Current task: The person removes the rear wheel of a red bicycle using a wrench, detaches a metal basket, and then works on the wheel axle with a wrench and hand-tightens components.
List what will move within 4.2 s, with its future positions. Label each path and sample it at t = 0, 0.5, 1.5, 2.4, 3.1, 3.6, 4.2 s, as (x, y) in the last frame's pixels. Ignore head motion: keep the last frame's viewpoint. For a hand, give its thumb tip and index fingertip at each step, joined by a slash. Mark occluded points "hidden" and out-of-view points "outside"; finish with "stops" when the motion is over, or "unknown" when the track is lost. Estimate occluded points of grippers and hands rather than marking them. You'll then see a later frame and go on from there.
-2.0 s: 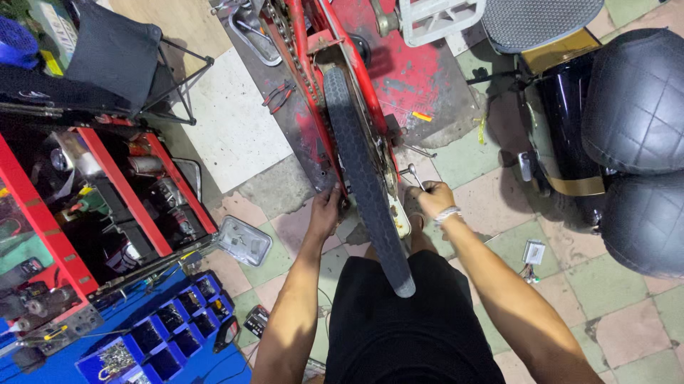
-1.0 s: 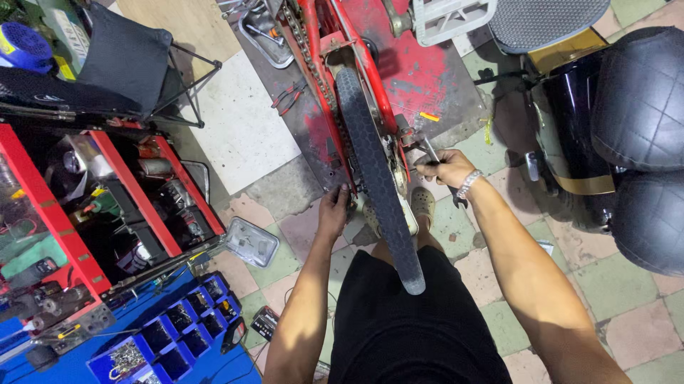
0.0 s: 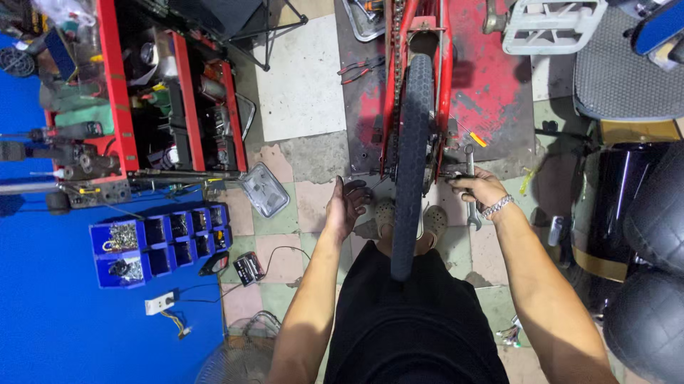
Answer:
silver combination wrench: (471, 188) (537, 206) (405, 132) (393, 114) stops
left hand: (337, 177)/(364, 184) (341, 197)/(358, 202) (302, 205)/(307, 211) (245, 63)/(255, 68) (306, 12)/(309, 16) outside/(382, 1) outside
right hand: (453, 181)/(453, 174) (519, 191)/(516, 187) (401, 140)/(412, 135) (308, 48)/(313, 42) (286, 35)/(301, 38) (262, 100)/(274, 110) (260, 42)/(289, 20)

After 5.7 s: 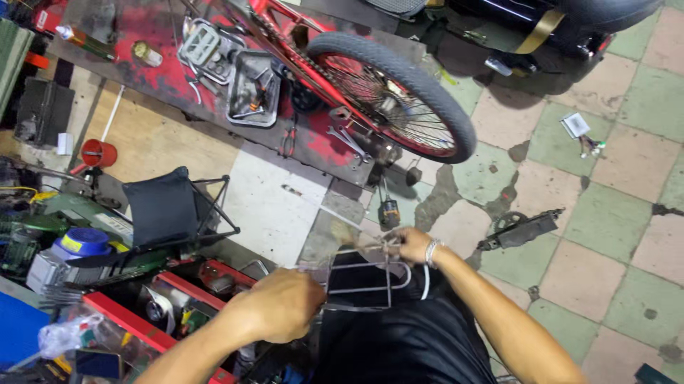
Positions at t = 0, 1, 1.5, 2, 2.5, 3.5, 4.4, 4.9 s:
metal wire bicycle rack (basket): (358, 272) (578, 237) (594, 174) (597, 158) (590, 133) (487, 142) (450, 132) (451, 69)
left hand: (305, 314)/(303, 307) (491, 242)/(477, 254) (407, 203)/(402, 204) (418, 209)/(412, 206) (425, 207)/(414, 202) (398, 167)/(399, 167) (434, 169)/(425, 167) (418, 168)/(413, 166)
right hand: (382, 246)/(387, 235) (622, 238)/(615, 265) (677, 184)/(674, 201) (662, 156)/(660, 175) (625, 126)/(620, 147) (494, 164)/(494, 163) (453, 161)/(459, 165) (442, 141)/(447, 143)

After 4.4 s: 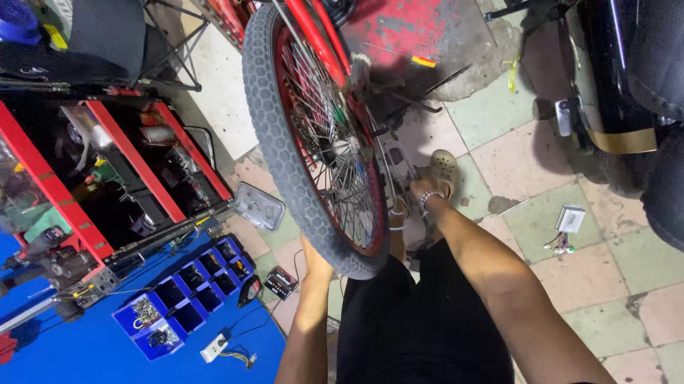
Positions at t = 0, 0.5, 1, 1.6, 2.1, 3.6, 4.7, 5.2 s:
metal wire bicycle rack (basket): (398, 192) (404, 196) (402, 191) (408, 193) (411, 193) (373, 218) (372, 213) (418, 189)
left hand: (339, 222)/(335, 212) (331, 204)/(331, 196) (320, 186)/(328, 178) (335, 183)/(339, 176) (337, 184)/(339, 175) (357, 177)/(351, 169) (351, 176)/(347, 172) (351, 187)/(350, 179)
right hand: (410, 181)/(414, 186) (406, 167)/(414, 170) (406, 168)/(406, 166) (413, 158)/(414, 167) (406, 160)/(414, 167) (428, 157)/(428, 156) (426, 167)/(423, 160) (421, 165)/(431, 171)

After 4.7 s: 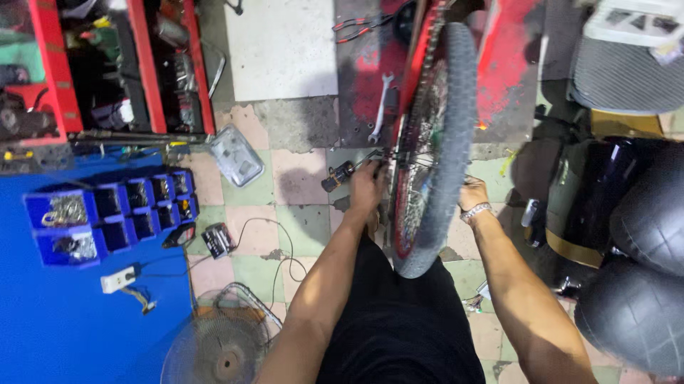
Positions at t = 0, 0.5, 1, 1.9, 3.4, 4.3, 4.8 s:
metal wire bicycle rack (basket): (385, 208) (436, 202) (432, 206) (437, 207) (399, 190) (401, 179) (400, 185)
left hand: (384, 168)/(380, 162) (380, 178)/(381, 170) (387, 174)/(383, 171) (386, 176)/(383, 174) (388, 165)/(387, 153) (394, 159)/(397, 135) (401, 163)/(397, 143)
right hand: (446, 184)/(445, 177) (445, 181)/(448, 189) (449, 174)/(453, 175) (447, 183)/(450, 177) (456, 180)/(460, 174) (451, 176)/(453, 172) (452, 174)/(453, 168)

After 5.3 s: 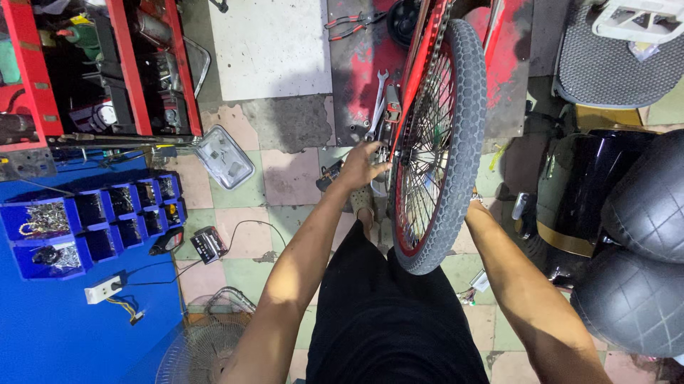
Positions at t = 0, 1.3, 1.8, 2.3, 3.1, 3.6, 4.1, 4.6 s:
metal wire bicycle rack (basket): (379, 181) (383, 174) (384, 164) (385, 160) (388, 168) (388, 172) (390, 176) (393, 181)
left hand: (392, 168)/(387, 145) (386, 179)/(368, 161) (358, 147)/(352, 133) (369, 154)/(370, 149) (385, 154)/(382, 158) (391, 156)/(388, 154) (391, 155)/(386, 156) (395, 159)/(393, 157)
right hand: (430, 169)/(431, 162) (430, 169)/(431, 162) (443, 193)/(445, 188) (451, 205)/(453, 200) (449, 197)/(451, 191) (448, 195)/(450, 188) (446, 188)/(448, 181) (445, 183)/(447, 175)

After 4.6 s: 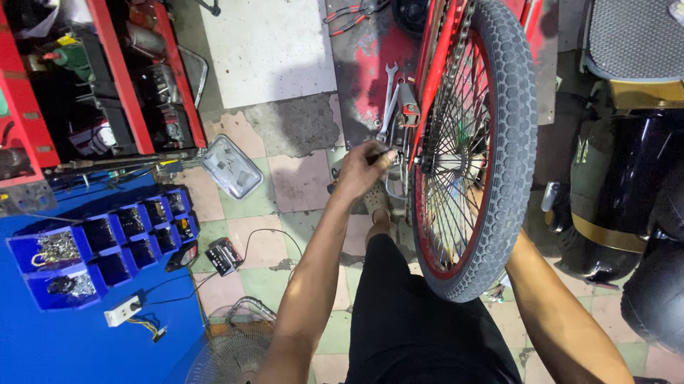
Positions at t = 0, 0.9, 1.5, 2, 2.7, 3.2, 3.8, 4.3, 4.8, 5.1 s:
metal wire bicycle rack (basket): (395, 179) (391, 172) (368, 189) (355, 188) (356, 182) (352, 183) (350, 182) (350, 184) (350, 182) (355, 172)
left hand: (393, 157)/(390, 154) (380, 161)/(378, 141) (365, 179)/(365, 156) (353, 183)/(354, 157) (358, 188)/(354, 158) (360, 187)/(354, 155) (355, 182)/(351, 146) (352, 184)/(351, 147) (340, 174)/(343, 152) (345, 148)/(342, 132)
right hand: (458, 178)/(459, 168) (453, 170)/(459, 152) (347, 285)/(353, 265) (365, 188)/(360, 184) (369, 175)/(358, 174) (371, 181)/(361, 177) (366, 182)/(357, 175) (358, 179)/(350, 174) (368, 182)/(358, 180) (379, 194)/(366, 190)

